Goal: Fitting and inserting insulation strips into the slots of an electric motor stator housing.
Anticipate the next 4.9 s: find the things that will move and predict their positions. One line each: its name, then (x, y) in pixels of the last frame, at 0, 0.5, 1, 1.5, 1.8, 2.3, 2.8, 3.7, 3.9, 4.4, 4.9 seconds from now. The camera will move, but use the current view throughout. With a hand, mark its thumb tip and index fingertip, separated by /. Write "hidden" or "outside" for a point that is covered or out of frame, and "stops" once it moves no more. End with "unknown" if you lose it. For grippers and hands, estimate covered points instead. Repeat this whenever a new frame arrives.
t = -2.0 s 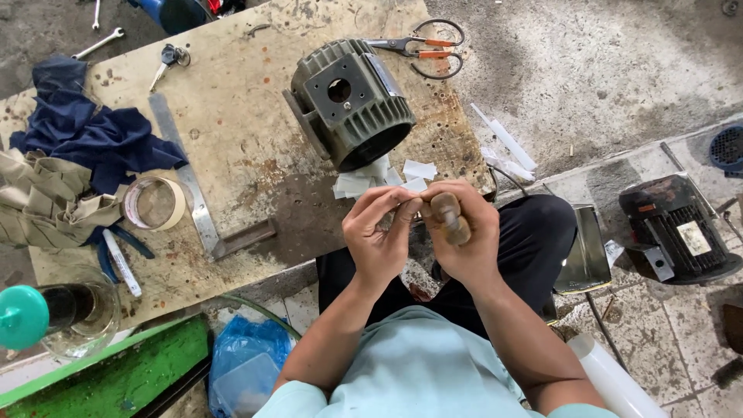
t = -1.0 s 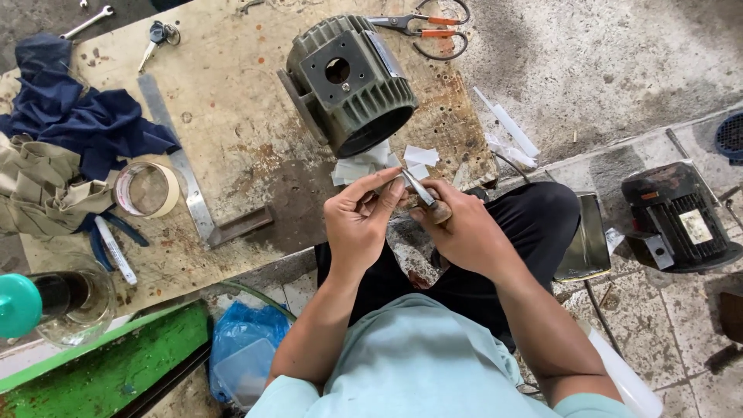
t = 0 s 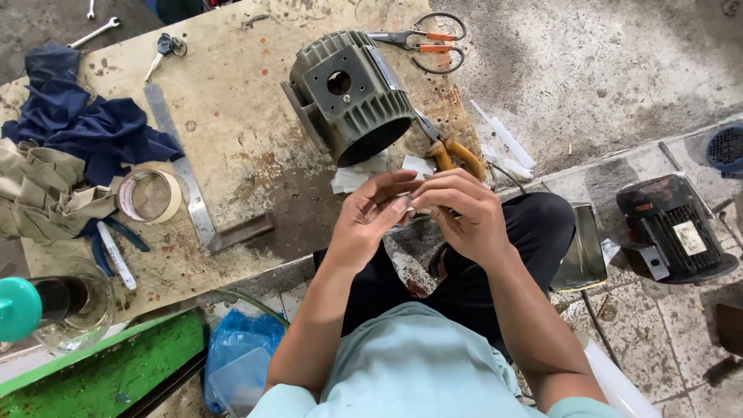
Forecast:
grey finned stator housing: (349, 99) (349, 99) (349, 99) (349, 99) (349, 99) (349, 99) (349, 99) (349, 99) (349, 99) (352, 101) (367, 119)
white insulation strip: (409, 203) (420, 188) (425, 190) (411, 179) (416, 186) (414, 188) (419, 198) (402, 197) (394, 193) (377, 142) hidden
left hand: (406, 200)/(409, 172) (420, 193)/(419, 178) (422, 193)/(423, 183) (412, 188)/(401, 160) (415, 194)/(404, 189) (413, 195)/(408, 179) (414, 200)/(415, 190) (398, 196)/(392, 185) (391, 193)/(385, 187) (357, 144)/(280, 69) (396, 161)/(329, 64)
right hand: (416, 203)/(409, 202) (426, 185)/(426, 183) (431, 184)/(419, 178) (427, 182)/(424, 168) (431, 181)/(433, 179) (421, 184)/(418, 183) (427, 189)/(406, 184) (403, 205)/(402, 182) (392, 200)/(395, 186) (385, 145)/(380, 141) (387, 154)/(392, 154)

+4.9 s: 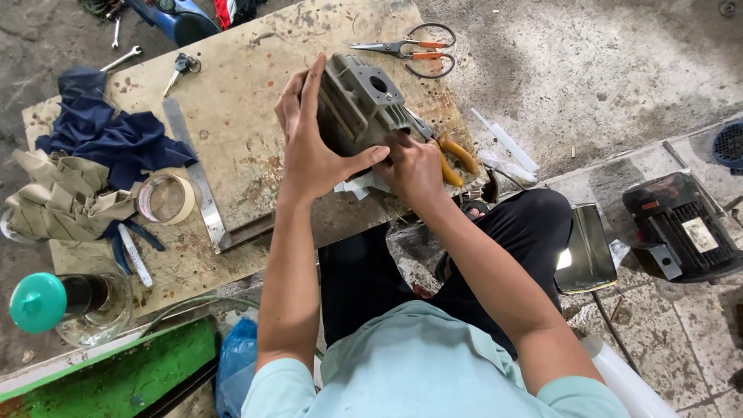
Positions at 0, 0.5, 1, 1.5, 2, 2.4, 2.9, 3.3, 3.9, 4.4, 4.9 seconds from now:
grey finned stator housing: (356, 110) (342, 116) (340, 114) (340, 112) (342, 111) (342, 110) (342, 111) (341, 110) (341, 111) (338, 114) (337, 116)
white insulation strip: hidden hidden hidden hidden hidden hidden hidden hidden hidden (392, 173) (403, 155)
left hand: (386, 150)/(321, 62) (352, 133)/(295, 83) (350, 131)/(291, 84) (350, 130)/(292, 84) (352, 129)/(293, 83) (353, 130)/(292, 82) (352, 127)/(292, 82) (350, 130)/(292, 82) (347, 130)/(289, 81) (339, 128)/(290, 74) (330, 133)/(282, 97)
right hand: (382, 150)/(386, 150) (359, 151)/(364, 144) (360, 151)/(368, 155) (364, 150)/(376, 158) (356, 151)/(372, 150) (359, 153)/(371, 146) (365, 157)/(369, 158) (357, 160)/(373, 143) (363, 156)/(372, 154) (373, 172)/(371, 165) (403, 158)/(405, 145)

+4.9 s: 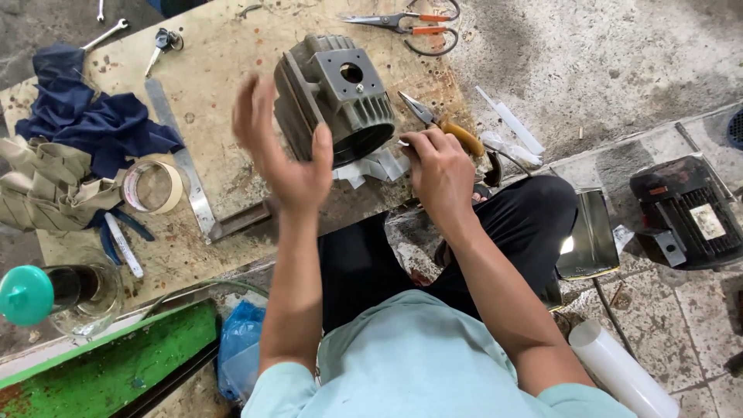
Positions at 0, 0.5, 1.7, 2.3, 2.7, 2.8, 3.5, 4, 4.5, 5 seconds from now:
yellow-handled long-nose pliers: (442, 125) (442, 125) (442, 125) (442, 125) (442, 125) (442, 125) (442, 125) (440, 129) (453, 177) (411, 187)
white insulation strip: (404, 144) (398, 165) (404, 153) (391, 163) (386, 169) (387, 166) (392, 167) (382, 169) (376, 164) (376, 166)
left hand: (324, 123)/(270, 84) (404, 180)/(411, 163) (387, 161)/(396, 152) (381, 160)/(387, 146) (378, 158)/(382, 153) (381, 160)/(384, 157) (381, 164)/(385, 161) (375, 167)/(375, 156) (371, 168)/(370, 152) (384, 167)/(377, 152)
right hand: (404, 148)/(405, 133) (410, 171)/(414, 166) (404, 154)/(397, 152) (400, 151)/(393, 151) (395, 162)/(387, 159) (395, 164)/(388, 160) (402, 166)/(399, 164) (423, 159)/(442, 116) (431, 192)/(432, 150) (406, 207)/(396, 160)

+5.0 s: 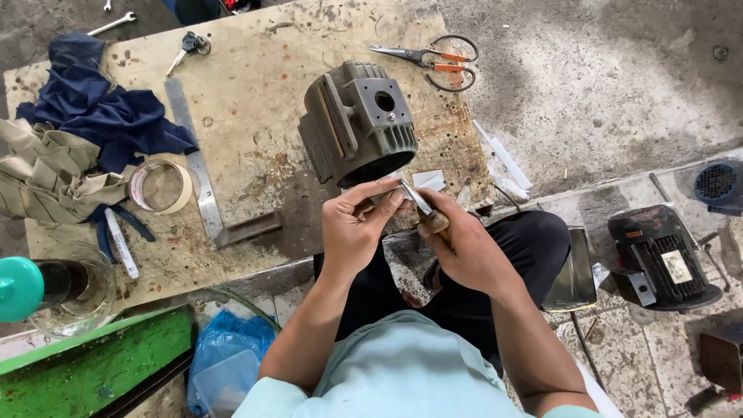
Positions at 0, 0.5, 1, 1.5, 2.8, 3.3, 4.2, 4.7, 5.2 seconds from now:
yellow-handled long-nose pliers: (430, 214) (435, 211) (459, 195) (458, 201) (456, 215) (458, 212) (434, 215) (447, 202) (456, 164)
white insulation strip: (404, 192) (395, 189) (416, 199) (417, 202) (424, 207) (418, 205) (411, 192) (402, 187) (406, 206)
left hand: (412, 193)/(406, 179) (401, 193)/(396, 179) (406, 200)/(414, 187) (408, 200)/(413, 192) (413, 204)/(412, 201) (409, 193)/(415, 200) (409, 195)/(404, 181) (397, 192)/(397, 177) (401, 206)/(406, 173)
right hand: (422, 231)/(418, 187) (417, 218)/(418, 178) (427, 199)/(425, 197) (423, 195)/(438, 227) (419, 200)/(431, 223) (423, 203)/(423, 206) (422, 229)/(414, 202) (435, 220)/(443, 179) (415, 218)/(402, 207)

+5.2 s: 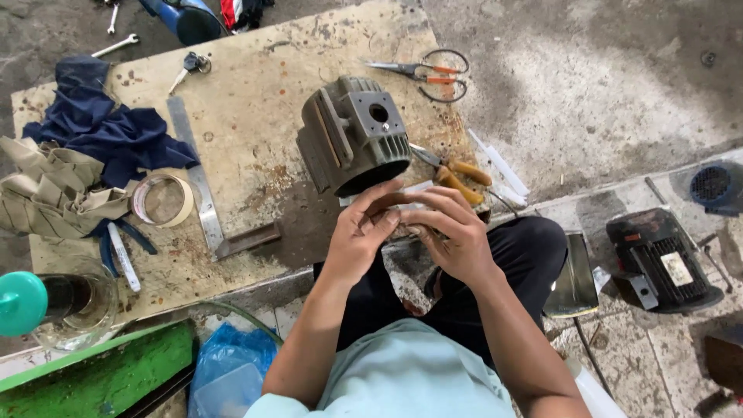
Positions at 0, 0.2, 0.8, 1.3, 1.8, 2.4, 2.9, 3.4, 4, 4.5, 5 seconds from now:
white insulation strip: (401, 212) (409, 210) (411, 206) (419, 216) (409, 200) (406, 201) (400, 201) (408, 203) (389, 195) (401, 203) (404, 192)
left hand: (396, 212)/(400, 180) (407, 216)/(413, 195) (408, 205)/(410, 196) (412, 208)/(418, 198) (408, 206)/(402, 184) (401, 205)/(401, 189) (399, 209)/(396, 195) (403, 207)/(409, 199) (388, 197)/(388, 186) (399, 202)/(393, 193) (335, 198)/(340, 201)
right hand: (410, 224)/(397, 214) (417, 218)/(408, 214) (419, 194)/(417, 193) (422, 199)/(412, 191) (425, 194)/(413, 182) (413, 197)/(411, 187) (404, 195)/(404, 188) (413, 196)/(405, 195) (392, 201)/(392, 193) (398, 211)/(398, 188) (406, 197)/(409, 187)

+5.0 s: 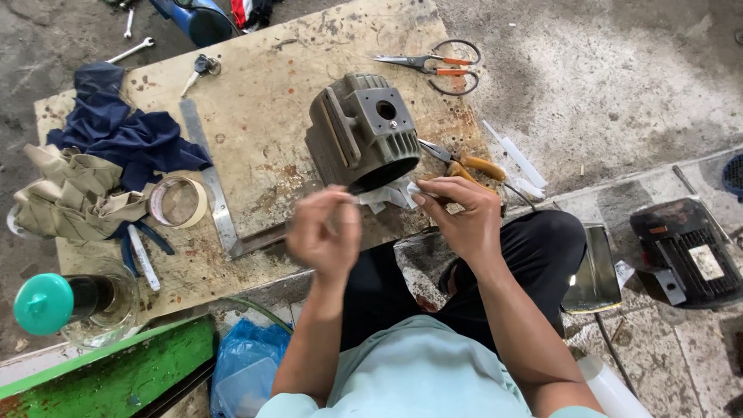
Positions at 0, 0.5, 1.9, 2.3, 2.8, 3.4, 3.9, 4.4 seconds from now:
white insulation strip: (413, 189) (385, 176) hidden hidden hidden hidden hidden hidden
left hand: (343, 197)/(348, 199) (366, 185)/(317, 108) (380, 186)/(309, 118) (378, 187)/(312, 119) (373, 184)/(313, 113) (366, 182)/(316, 114) (415, 220)/(423, 202) (413, 216)/(404, 172)
right hand: (415, 194)/(418, 184) (387, 175)/(385, 176) (383, 175)/(391, 172) (386, 174)/(392, 167) (389, 162)/(391, 155) (418, 205)/(417, 188) (424, 195)/(418, 183) (422, 198)/(420, 186)

